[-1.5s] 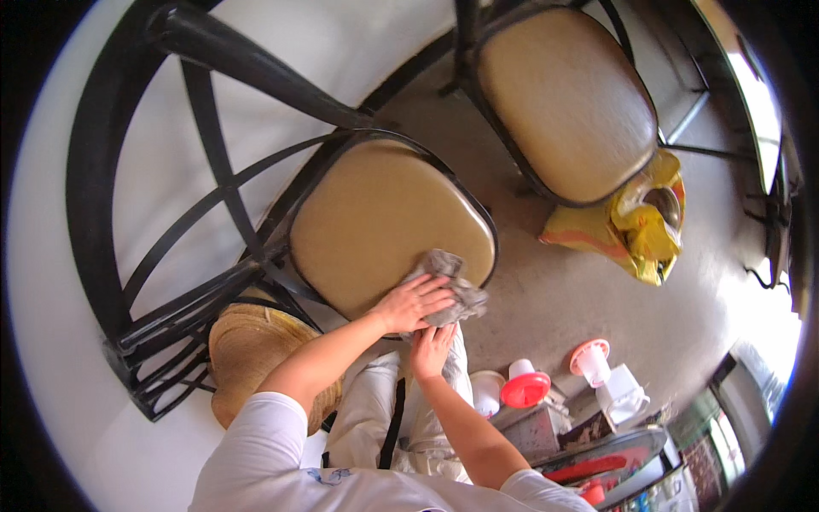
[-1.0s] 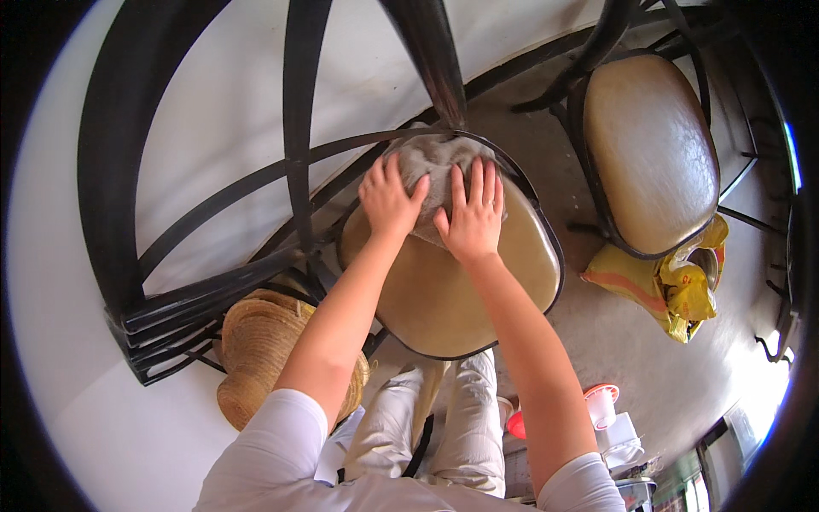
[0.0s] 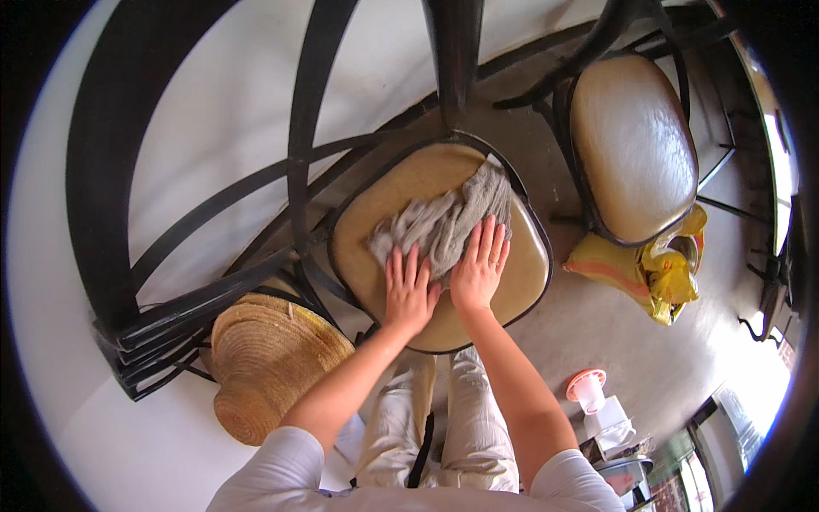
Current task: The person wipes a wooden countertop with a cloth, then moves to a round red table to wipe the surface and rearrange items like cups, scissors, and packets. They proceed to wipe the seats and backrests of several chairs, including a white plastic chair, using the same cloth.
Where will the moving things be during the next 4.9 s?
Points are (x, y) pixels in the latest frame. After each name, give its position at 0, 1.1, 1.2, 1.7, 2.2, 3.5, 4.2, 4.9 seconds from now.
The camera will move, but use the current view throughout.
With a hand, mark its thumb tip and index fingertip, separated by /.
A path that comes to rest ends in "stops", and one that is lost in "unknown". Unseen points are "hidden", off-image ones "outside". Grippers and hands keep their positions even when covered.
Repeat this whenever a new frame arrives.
gray cleaning cloth: (443, 224) (396, 251) (386, 224) (452, 314) (608, 169) (675, 143) (609, 81) (604, 168)
left hand: (437, 283)/(426, 253) (414, 280)/(386, 259) (399, 254)/(373, 233) (462, 345)/(449, 325) (606, 226)/(601, 192) (679, 170)/(684, 156) (598, 111)/(588, 82) (604, 209)/(608, 190)
right hand: (462, 255)/(482, 221) (431, 280)/(426, 254) (420, 256)/(419, 227) (478, 332)/(477, 317) (614, 214)/(621, 192) (674, 172)/(687, 171) (615, 111)/(621, 91) (622, 206)/(627, 187)

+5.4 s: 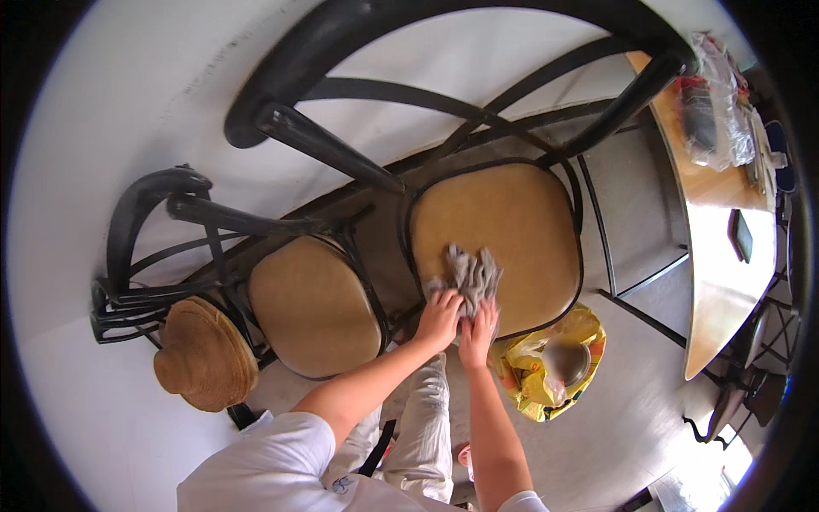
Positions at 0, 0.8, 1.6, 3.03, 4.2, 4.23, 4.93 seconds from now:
gray cleaning cloth: (470, 278) (260, 103) outside (559, 61) (482, 132) (499, 133) (514, 288)
left hand: (457, 311)/(460, 296) (221, 157)/(272, 121) (295, 120)/(272, 81) (552, 109)/(573, 92) (507, 162)/(507, 142) (517, 166)/(518, 147) (503, 309)/(510, 304)
right hand: (468, 315)/(478, 295) (292, 164)/(324, 118) (510, 18)/outside (656, 71)/(660, 28) (631, 74)/(635, 12) (632, 74)/(636, 12) (626, 71)/(639, 8)

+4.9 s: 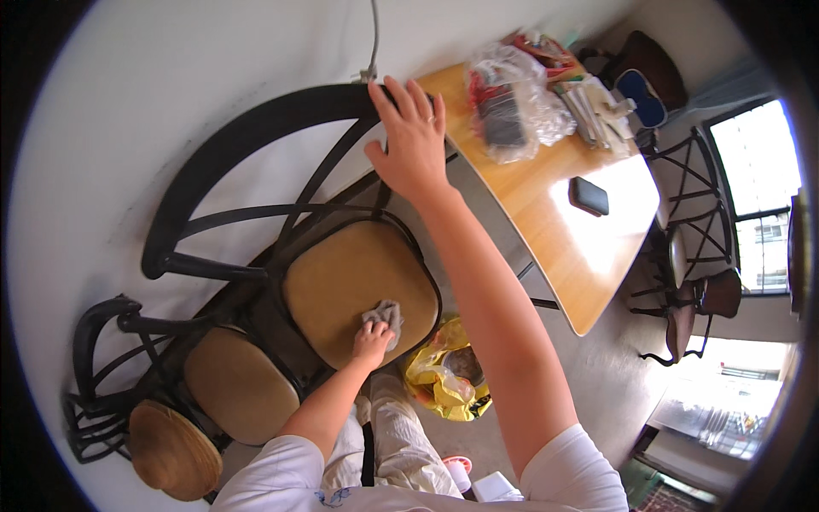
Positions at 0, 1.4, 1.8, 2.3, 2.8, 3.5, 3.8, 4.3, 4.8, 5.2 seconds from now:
gray cleaning cloth: (384, 321) (643, 437) (639, 380) (608, 262) (607, 254) stops
clear plastic bag with dark contents: (514, 105) (514, 105) (514, 105) (514, 105) (511, 101) (514, 114) (516, 150) (548, 169) (531, 182) (522, 186)
left hand: (385, 341)/(390, 335) (615, 447)/(615, 426) (623, 373)/(618, 357) (588, 263)/(569, 251) (547, 132)/(541, 96) (546, 189)/(534, 170) (527, 240)/(510, 218) (479, 218)/(491, 219) (558, 186)/(539, 181) (547, 164)/(538, 172)
right hand: (377, 141)/(374, 86) (640, 424)/(653, 416) (640, 364)/(648, 359) (615, 252)/(610, 246) (576, 230)/(572, 197) (575, 212)/(570, 176) (534, 122)/(532, 90) (603, 172)/(599, 162) (572, 233)/(561, 213) (546, 211)/(542, 179)

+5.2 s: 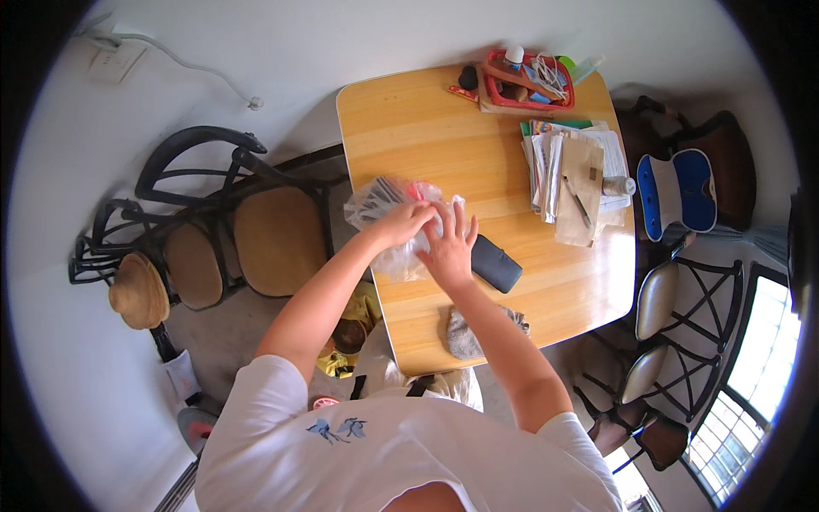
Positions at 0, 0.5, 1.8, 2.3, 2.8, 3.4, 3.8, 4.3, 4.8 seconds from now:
gray cleaning cloth: (471, 335) (471, 335) (471, 335) (471, 335) (471, 335) (480, 329) (465, 245) (427, 167) (391, 102)
clear plastic bag with dark contents: (397, 220) (412, 214) (421, 213) (415, 211) (412, 203) (387, 229) (397, 242) (413, 278) (343, 243)
small jar with silver lid: (618, 186) (618, 186) (618, 186) (624, 177) (633, 234) (601, 251) stops
left hand: (432, 211)/(434, 213) (392, 238)/(430, 202) (414, 248)/(409, 195) (400, 244)/(396, 195) (400, 237)/(388, 189) (401, 247)/(386, 228) (372, 254)/(400, 250) (392, 324)/(414, 290) (338, 283)/(344, 257)
right hand: (417, 254)/(427, 222) (446, 205)/(468, 193) (550, 222)/(569, 196) (613, 171)/(616, 172) (609, 233)/(633, 232) (496, 331)/(506, 308) (457, 268)/(472, 245) (444, 176)/(456, 152) (397, 122)/(397, 101)

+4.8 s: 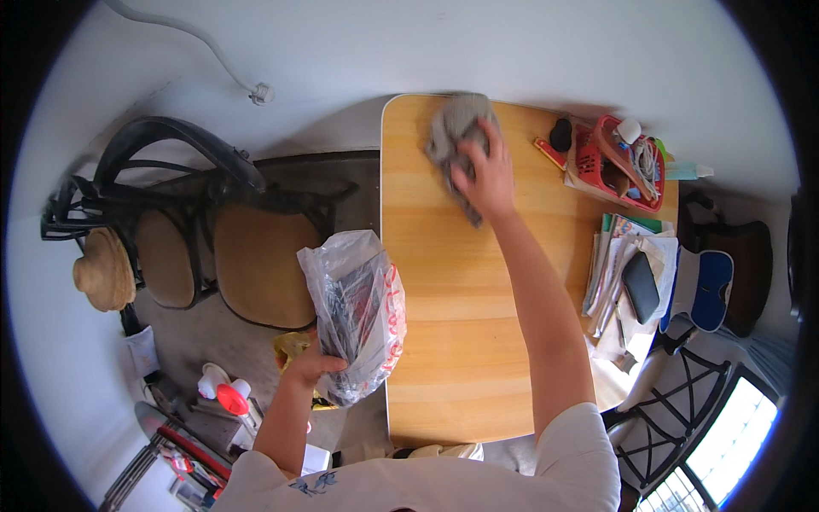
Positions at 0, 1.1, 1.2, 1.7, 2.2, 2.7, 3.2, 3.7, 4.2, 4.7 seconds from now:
gray cleaning cloth: (459, 141) (562, 226) (564, 218) (504, 289) (527, 264) (542, 228) (557, 213) (505, 303) (561, 229) (562, 373)
clear plastic bag with dark contents: (354, 314) (454, 136) (447, 138) (460, 131) stops
small black oval object: (561, 134) (561, 134) (561, 134) (556, 126) (542, 162) (562, 164) (584, 167) (608, 171) stops
small red lighter: (549, 154) (549, 154) (549, 154) (566, 161) (582, 170) (599, 179) (593, 177) (550, 160) hidden hidden
left hand: (343, 367)/(349, 321) (482, 162)/(445, 108) (468, 124)/(432, 104) (536, 151)/(557, 132) (515, 183)/(535, 163) (583, 177)/(606, 163) (593, 174)/(613, 166) (552, 157)/(559, 144) (550, 169)/(567, 150) (553, 391)/(569, 375)
right hand: (453, 164)/(462, 136) (538, 242)/(560, 217) (539, 232)/(561, 207) (484, 317)/(493, 294) (495, 289)/(513, 264) (511, 251)/(529, 228) (522, 227)/(545, 204) (477, 330)/(491, 308) (528, 247)/(552, 220) (550, 385)/(565, 374)

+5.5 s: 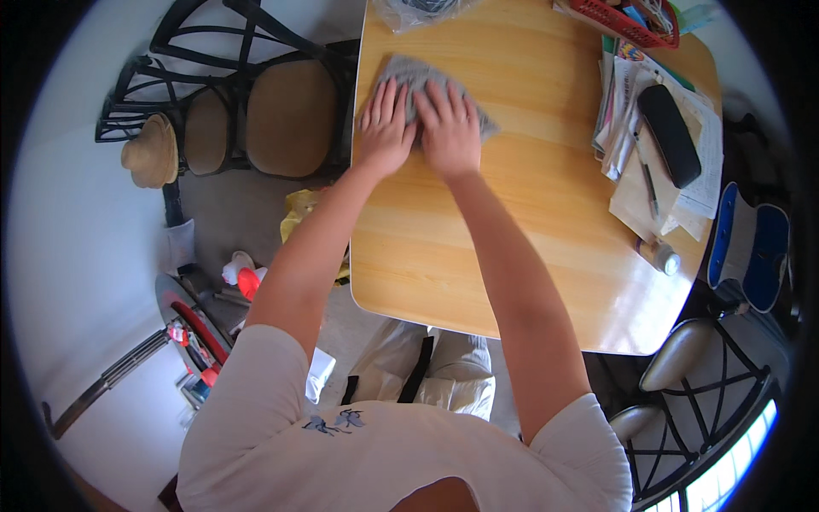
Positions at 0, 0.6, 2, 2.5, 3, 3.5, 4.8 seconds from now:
gray cleaning cloth: (425, 100) (536, 310) (616, 262) (633, 273) (633, 273) (633, 273) (601, 260)
black glasses case: (669, 134) (669, 134) (669, 134) (669, 134) (654, 136) (610, 151) (436, 101)
small jar with silver lid: (659, 256) (659, 256) (558, 40) (572, 3) outside stops
stack of papers with envelope and pen: (655, 143) (655, 143) (655, 143) (655, 143) (658, 143) (626, 153) (473, 103)
left hand: (416, 125)/(404, 89) (500, 322)/(516, 288) (536, 60)/(509, 36) (552, 30)/outside (615, 94)/(591, 111) (583, 104)/(558, 116) (381, 163)/(378, 173)
right hand: (425, 126)/(419, 94) (525, 318)/(532, 295) (607, 280)/(609, 251) (704, 200)/(710, 197) (684, 157)/(681, 160) (655, 179)/(660, 173) (609, 283)/(632, 260)

